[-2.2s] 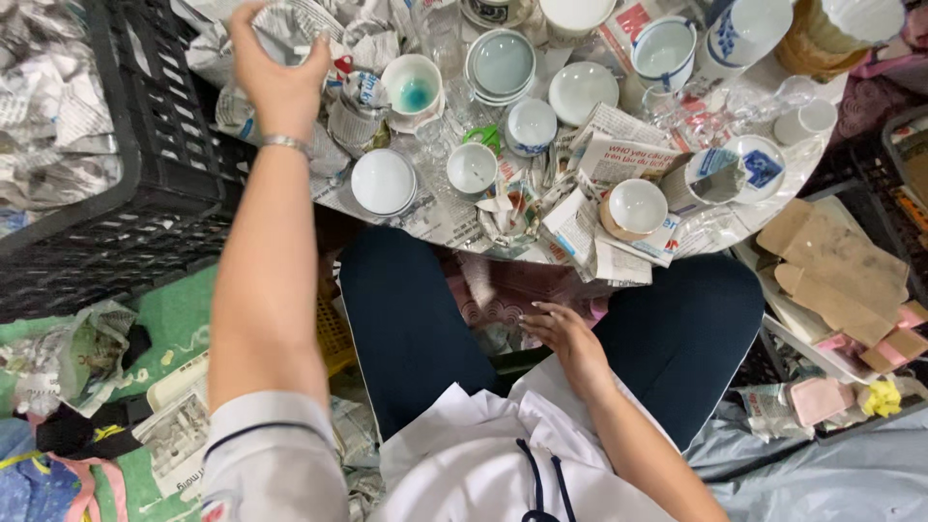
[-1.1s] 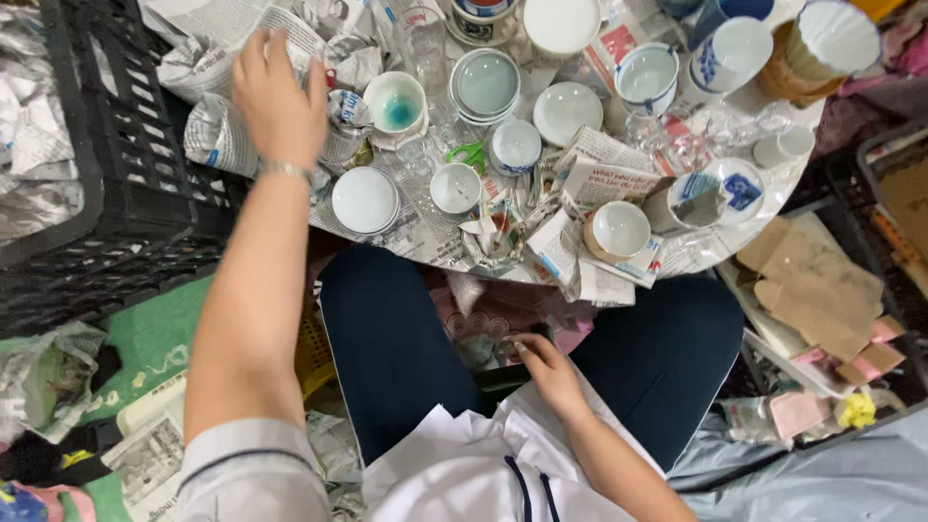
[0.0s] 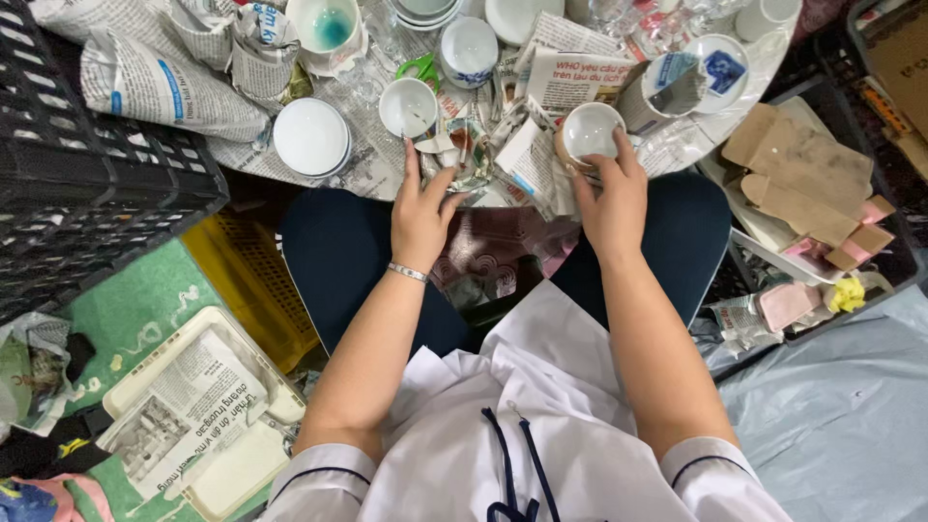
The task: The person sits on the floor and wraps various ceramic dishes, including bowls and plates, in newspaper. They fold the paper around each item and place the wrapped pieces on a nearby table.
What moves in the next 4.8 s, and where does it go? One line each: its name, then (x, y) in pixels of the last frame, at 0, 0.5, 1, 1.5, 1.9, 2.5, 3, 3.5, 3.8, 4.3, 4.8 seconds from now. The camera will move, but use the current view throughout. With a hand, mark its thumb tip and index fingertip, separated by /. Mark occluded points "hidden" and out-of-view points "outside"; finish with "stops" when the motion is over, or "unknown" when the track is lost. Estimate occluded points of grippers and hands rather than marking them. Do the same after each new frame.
brown bowl with white inside: (590, 136) (612, 127) (687, 151) (683, 150) (635, 150) (588, 149) stops
newspaper sheet with blue headline: (601, 185) (601, 185) (623, 166) (629, 152) (587, 145) (511, 247) (552, 235) (547, 229) (534, 225) (498, 240) (516, 246)
folded newspaper with red headline: (577, 81) (577, 81) (577, 81) (577, 81) (486, 92) stops
left hand: (461, 193)/(454, 170) (545, 254)/(550, 220) (581, 183)/(605, 137) (605, 180)/(604, 153) (542, 185)/(543, 169) (472, 255)/(473, 238) (523, 296)/(533, 259) (530, 318)/(525, 248) (530, 305)/(504, 233) (457, 235)/(420, 204) (431, 235)/(433, 232)
right hand: (576, 177)/(589, 158) (617, 171)/(619, 165) (674, 194)/(666, 187) (668, 194)/(664, 190) (615, 194)/(619, 186) (570, 231)/(587, 197) (518, 294)/(528, 238) (523, 281)/(527, 253) (548, 246)/(542, 247) (544, 261)/(543, 258) (579, 238)/(564, 259)

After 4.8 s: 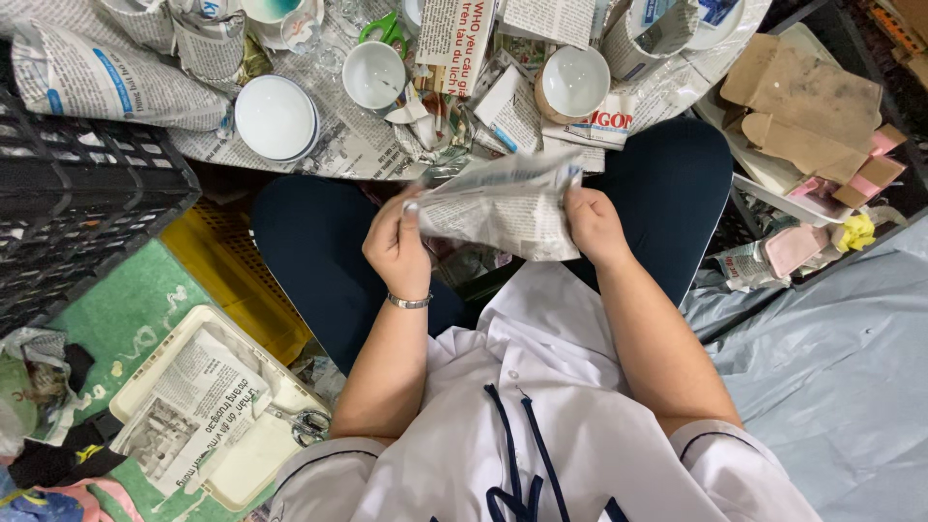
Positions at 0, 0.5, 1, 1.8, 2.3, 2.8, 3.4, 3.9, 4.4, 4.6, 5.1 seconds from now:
newspaper sheet with blue headline: (500, 206) (637, 265) (678, 241) (653, 213) (643, 222) (634, 231) (639, 240) (635, 233) (620, 239) (627, 239) (631, 233)
left hand: (411, 204)/(414, 201) (562, 371)/(545, 346) (666, 332)/(695, 273) (504, 271)/(499, 225) (526, 297)/(530, 256) outside outside outside outside outside outside
right hand: (573, 189)/(558, 213) (713, 192)/(712, 201) (710, 260)/(753, 244) (623, 251)/(659, 207) (620, 236)/(657, 194) (612, 252)/(648, 210) (615, 253)/(650, 217) (610, 255)/(646, 220) (602, 260)/(637, 226) (610, 254)/(644, 220) (617, 245)/(651, 211)

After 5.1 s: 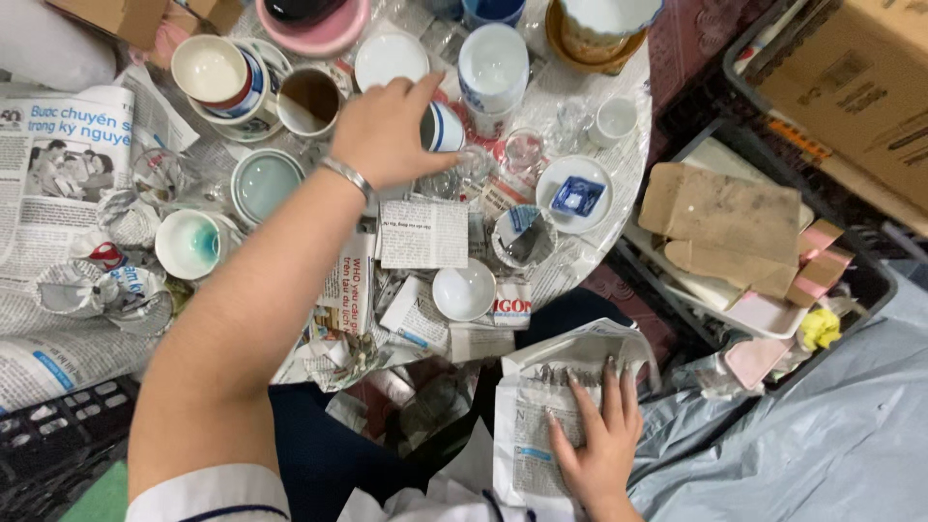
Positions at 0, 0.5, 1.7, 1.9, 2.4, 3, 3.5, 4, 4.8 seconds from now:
newspaper sheet with blue headline: (563, 409) (569, 395) (574, 423) (564, 397) (552, 439) (563, 442) (555, 431) (551, 472) (563, 468)
white cup with blue stripes: (439, 128) (396, 248) (575, 468) (582, 466) (584, 498) (582, 489) (589, 492) (577, 491) (556, 490)
left hand: (451, 163)/(426, 85) (419, 293)/(357, 238) (583, 495)/(568, 438) (583, 490)/(572, 443) (581, 494)/(580, 455) outside/(567, 454) (563, 514)/(562, 437) (558, 512)/(572, 465) outside/(568, 459)
right hand: (554, 421)/(575, 385) (565, 419)/(586, 378) outside/(585, 486) outside/(596, 482) (601, 507)/(608, 500) outside/(602, 464) (600, 519)/(591, 509) (610, 514)/(609, 500) (589, 508)/(584, 480)

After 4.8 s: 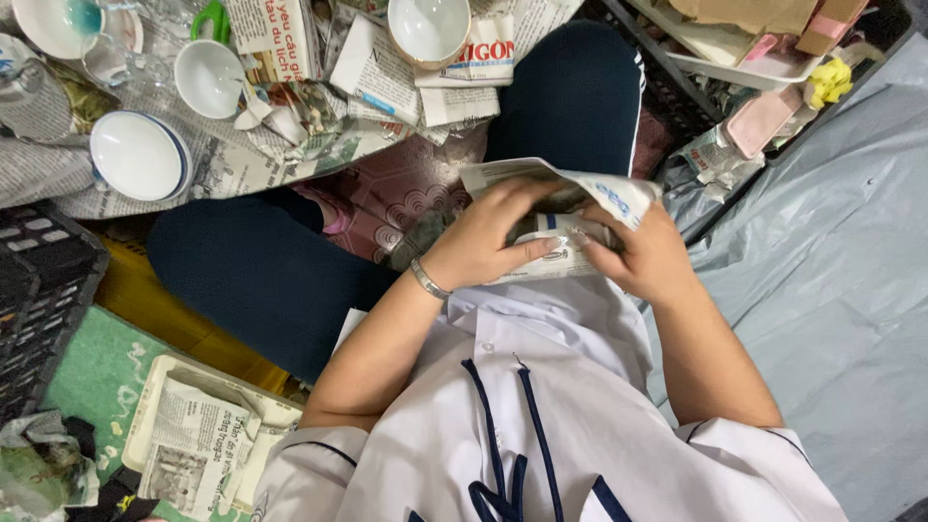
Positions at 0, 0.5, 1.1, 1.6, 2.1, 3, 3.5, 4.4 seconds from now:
newspaper sheet with blue headline: (558, 203) (564, 184) (564, 214) (566, 206) (527, 174) (462, 320) (461, 287) (462, 262)
white cup with blue stripes: (551, 225) hidden hidden hidden hidden (451, 298) hidden hidden
left hand: (555, 249)/(564, 189) (564, 270)/(571, 203) (566, 278)/(568, 215) (552, 228)/(556, 167) (489, 254)/(462, 205) (492, 322)/(476, 234) (487, 344)/(490, 256) (498, 299)/(452, 208)
right hand: (585, 244)/(580, 216) (594, 205)/(597, 178) (581, 264)/(574, 198) (572, 265)/(575, 193) (522, 224)/(570, 157) (494, 356)/(513, 323) (484, 298)/(477, 262) (477, 317)/(467, 249)

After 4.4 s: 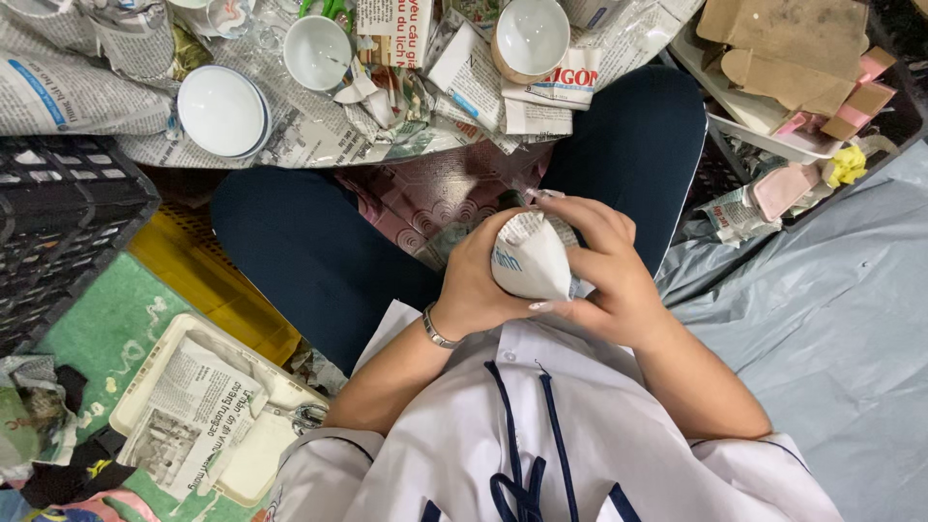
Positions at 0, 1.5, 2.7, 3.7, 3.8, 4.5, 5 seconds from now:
newspaper sheet with blue headline: (531, 258) (528, 238) (520, 249) (528, 237) (494, 236) (524, 250) (600, 212)
left hand: (555, 300)/(527, 207) (545, 265)/(515, 199) (542, 265)/(521, 213) (529, 233)/(530, 202) (531, 242)/(529, 197) (587, 301)/(516, 191) (629, 243)/(611, 168)
right hand: (542, 311)/(543, 245) (513, 280)/(543, 238) (512, 257)/(510, 191) (544, 218)/(526, 191) (553, 216)/(529, 191) (607, 236)/(571, 216) (661, 246)/(654, 193)

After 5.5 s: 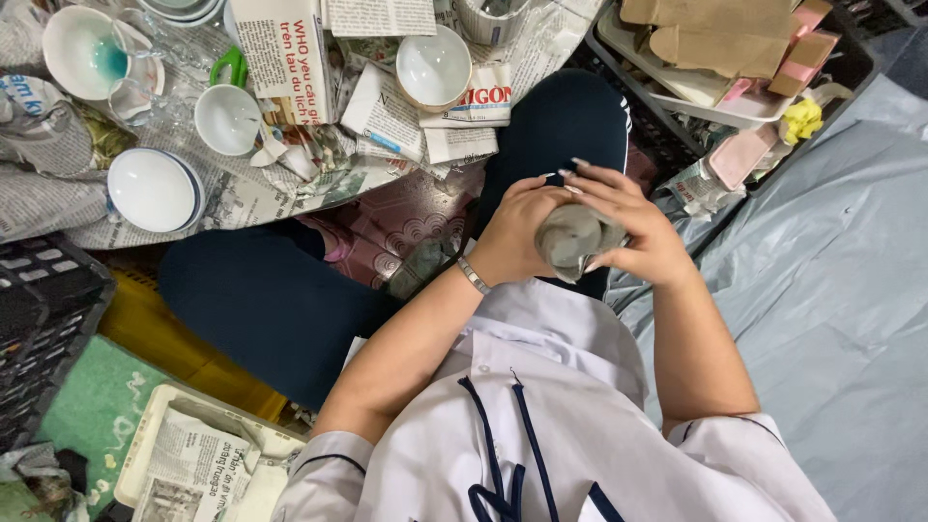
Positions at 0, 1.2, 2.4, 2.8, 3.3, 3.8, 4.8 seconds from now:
newspaper sheet with blue headline: (577, 239) (556, 234) (561, 227) (553, 229) (552, 232) (546, 225) (559, 222)
left hand: (578, 266)/(575, 203) (574, 254)/(567, 194) (578, 240)/(569, 195) (575, 246)/(560, 191) (574, 254)/(576, 204) (573, 246)/(566, 194) (575, 227)/(563, 166)
right hand: (587, 261)/(574, 197) (534, 266)/(582, 212) (552, 229)/(565, 208) (559, 232)/(551, 194) (554, 245)/(540, 221) (536, 252)/(541, 216) (538, 247)/(553, 193)

